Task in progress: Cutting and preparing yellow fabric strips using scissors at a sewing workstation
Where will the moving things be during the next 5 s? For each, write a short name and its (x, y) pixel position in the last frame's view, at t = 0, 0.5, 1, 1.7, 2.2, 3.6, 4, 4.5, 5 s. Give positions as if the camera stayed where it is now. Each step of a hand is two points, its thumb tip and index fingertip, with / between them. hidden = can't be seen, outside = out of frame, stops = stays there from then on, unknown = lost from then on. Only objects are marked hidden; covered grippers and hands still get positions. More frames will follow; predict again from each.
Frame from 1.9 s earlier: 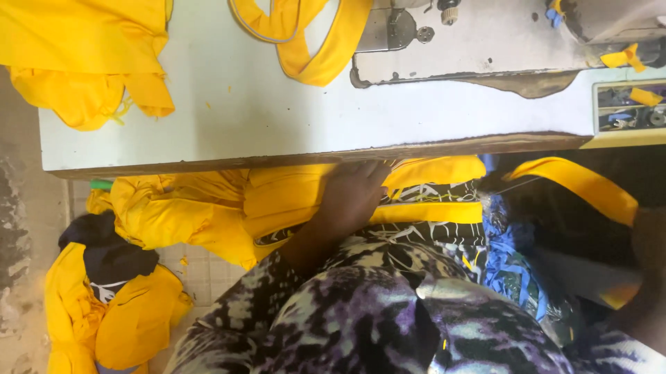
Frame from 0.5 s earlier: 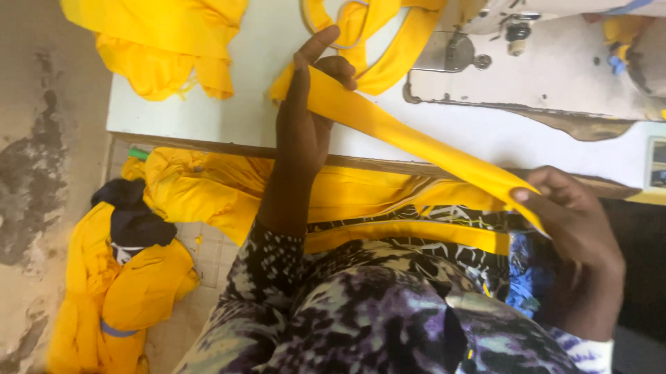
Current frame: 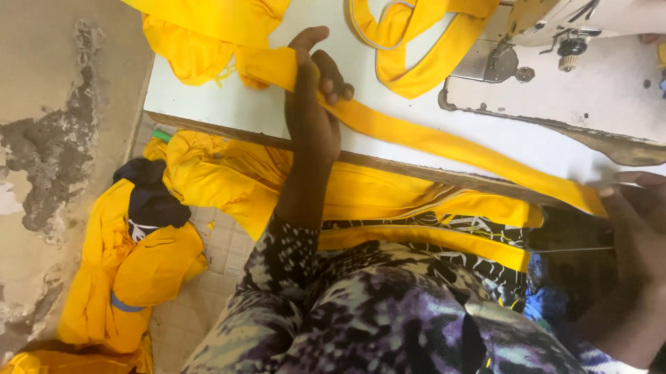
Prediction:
yellow fabric strip: (437, 143) (528, 166) (550, 150) (442, 143) (469, 151) (410, 69) (403, 65) (421, 16) (409, 11)
left hand: (308, 55)/(332, 35) (513, 198)/(535, 158) (357, 170)/(359, 169) (419, 52)/(400, 63) (477, 110)/(493, 92) (483, 99)/(495, 88) (486, 86)/(487, 69) (481, 69)/(489, 54) (488, 44)/(493, 30)
right hand: (602, 188)/(617, 182) (537, 174)/(528, 163) outside (562, 112)/(565, 90) (529, 118)/(508, 112) (505, 103)/(494, 100) (506, 104)/(498, 88) (491, 104)/(488, 78) (496, 108)/(492, 85)

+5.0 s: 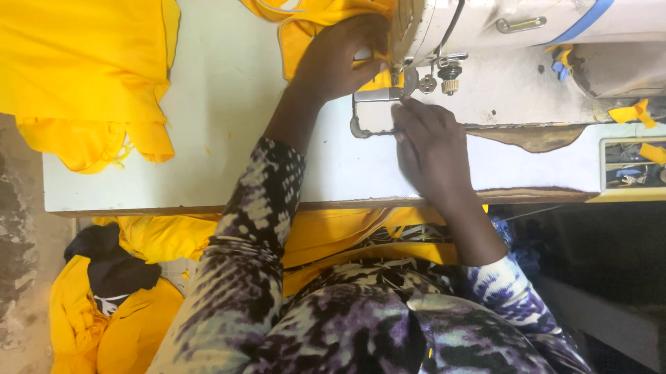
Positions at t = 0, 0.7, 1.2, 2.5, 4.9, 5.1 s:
yellow fabric strip: (297, 47) (326, 82) (320, 75) (318, 62) stops
yellow fabric strip: hidden hidden hidden (389, 215) (357, 148) (362, 169)
left hand: (383, 64)/(382, 51) (378, 117)/(385, 87) (386, 91)/(390, 58) (388, 201)/(421, 176) (294, 65)/(309, 28) (331, 92)/(352, 55)
right hand: (403, 131)/(394, 110) (415, 146)/(410, 129) (421, 153)/(416, 133) (406, 254)/(402, 201) (411, 164)/(411, 126) (377, 206)/(383, 156)

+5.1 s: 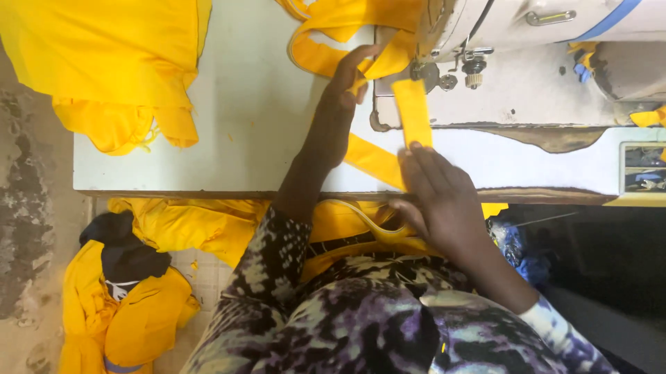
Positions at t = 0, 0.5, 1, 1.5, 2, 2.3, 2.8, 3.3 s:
yellow fabric strip: (380, 163) (405, 188) (408, 187) (419, 179) (393, 144) (333, 113) (322, 60) (312, 47)
left hand: (356, 86)/(376, 52) (410, 131)/(425, 111) (411, 106)/(423, 78) (409, 120)/(416, 103) (397, 113)/(413, 108) (416, 103)/(406, 90) (407, 85)/(403, 75) (406, 58)/(405, 41)
right hand: (393, 201)/(400, 153) (453, 140)/(437, 138) (440, 112)/(436, 123) (429, 110)/(447, 123) (435, 131)/(423, 114) (429, 133)/(419, 111) (408, 130)/(406, 104) (424, 126)/(417, 101)

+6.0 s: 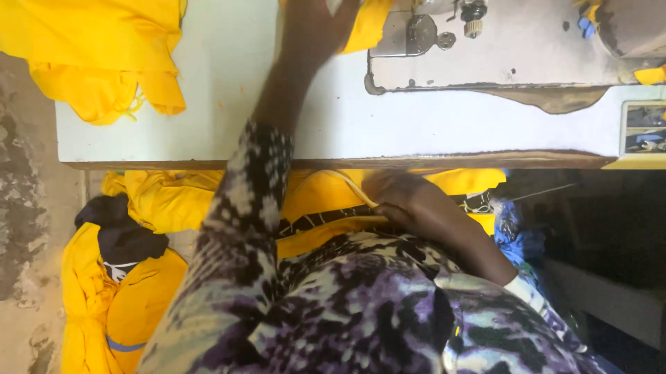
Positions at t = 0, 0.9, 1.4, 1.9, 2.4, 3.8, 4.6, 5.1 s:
yellow fabric strip: (364, 29) (334, 19) stops
yellow fabric strip: (343, 187) (376, 114) (393, 131) (394, 134) (405, 143) (326, 67) (314, 18) (316, 81)
left hand: (364, 15)/(366, 19) (290, 63)/(318, 11) (195, 83)/(207, 64) (360, 67)/(377, 37) (405, 93)/(419, 53) (410, 61)/(404, 41) (398, 21)/(397, 4) (384, 88)/(385, 76)
right hand: (376, 211)/(375, 203) (457, 151)/(441, 161) (546, 129)/(557, 126) (453, 108)/(448, 76) (439, 81)/(430, 93) (430, 80)/(416, 62) (426, 73)/(418, 62) (464, 89)/(457, 72)

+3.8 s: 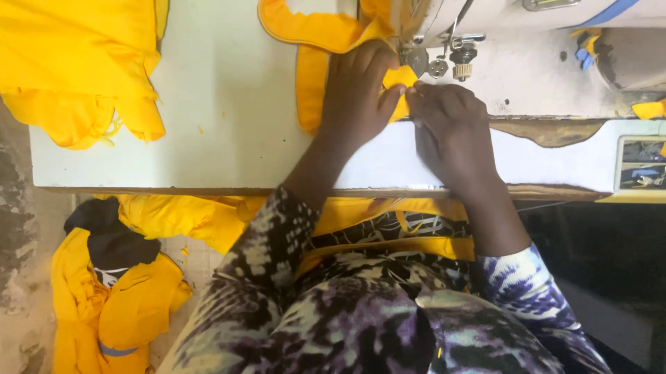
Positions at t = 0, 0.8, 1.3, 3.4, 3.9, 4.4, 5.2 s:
yellow fabric strip: (312, 91) (300, 39) (302, 105) (382, 79) (365, 79) (326, 93) (326, 93)
yellow fabric strip: hidden hidden hidden hidden (386, 210) (434, 238) (358, 130)
left hand: (402, 84)/(395, 65) (390, 41)/(388, 24) (375, 111)/(375, 101) (386, 39)/(396, 29) (367, 38)/(385, 34) (428, 277)/(456, 278) (156, 98)/(175, 72)
right hand: (422, 108)/(407, 89) (418, 102)/(409, 90) (458, 118)/(451, 100) outside (424, 225)/(406, 205) (462, 180)/(460, 168) (524, 160)/(523, 161)

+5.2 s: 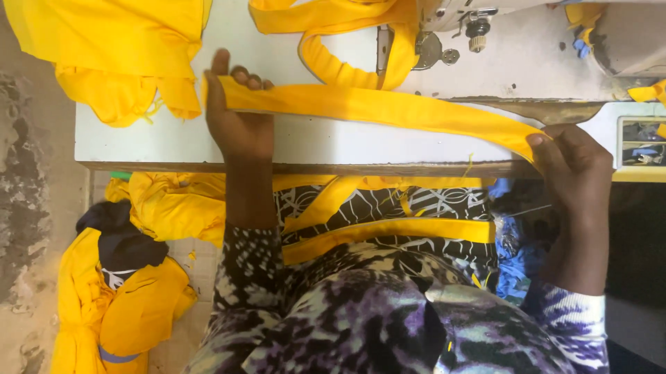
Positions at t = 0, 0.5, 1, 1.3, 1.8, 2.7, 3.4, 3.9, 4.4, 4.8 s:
yellow fabric strip: (385, 107) (407, 136) (407, 171) (426, 177) (440, 168) (451, 160) (336, 105) (331, 74) (330, 41) (331, 43)
left hand: (208, 73)/(225, 53) (331, 45)/(378, 35) (423, 108)/(438, 78) (436, 113)/(448, 82) (450, 115)/(462, 91) (459, 109)/(468, 90) (405, 85)/(410, 75) (419, 66)/(413, 45) (423, 58)/(420, 13) (416, 62)/(416, 53)
right hand: (535, 137)/(534, 140) (542, 84)/(560, 58) (451, 150)/(457, 115) (448, 109)/(447, 121) (476, 129)/(476, 130) (472, 133)/(469, 124) (420, 120)/(420, 97) (413, 112)/(418, 86) (410, 94)/(415, 73) (428, 86)/(419, 73)

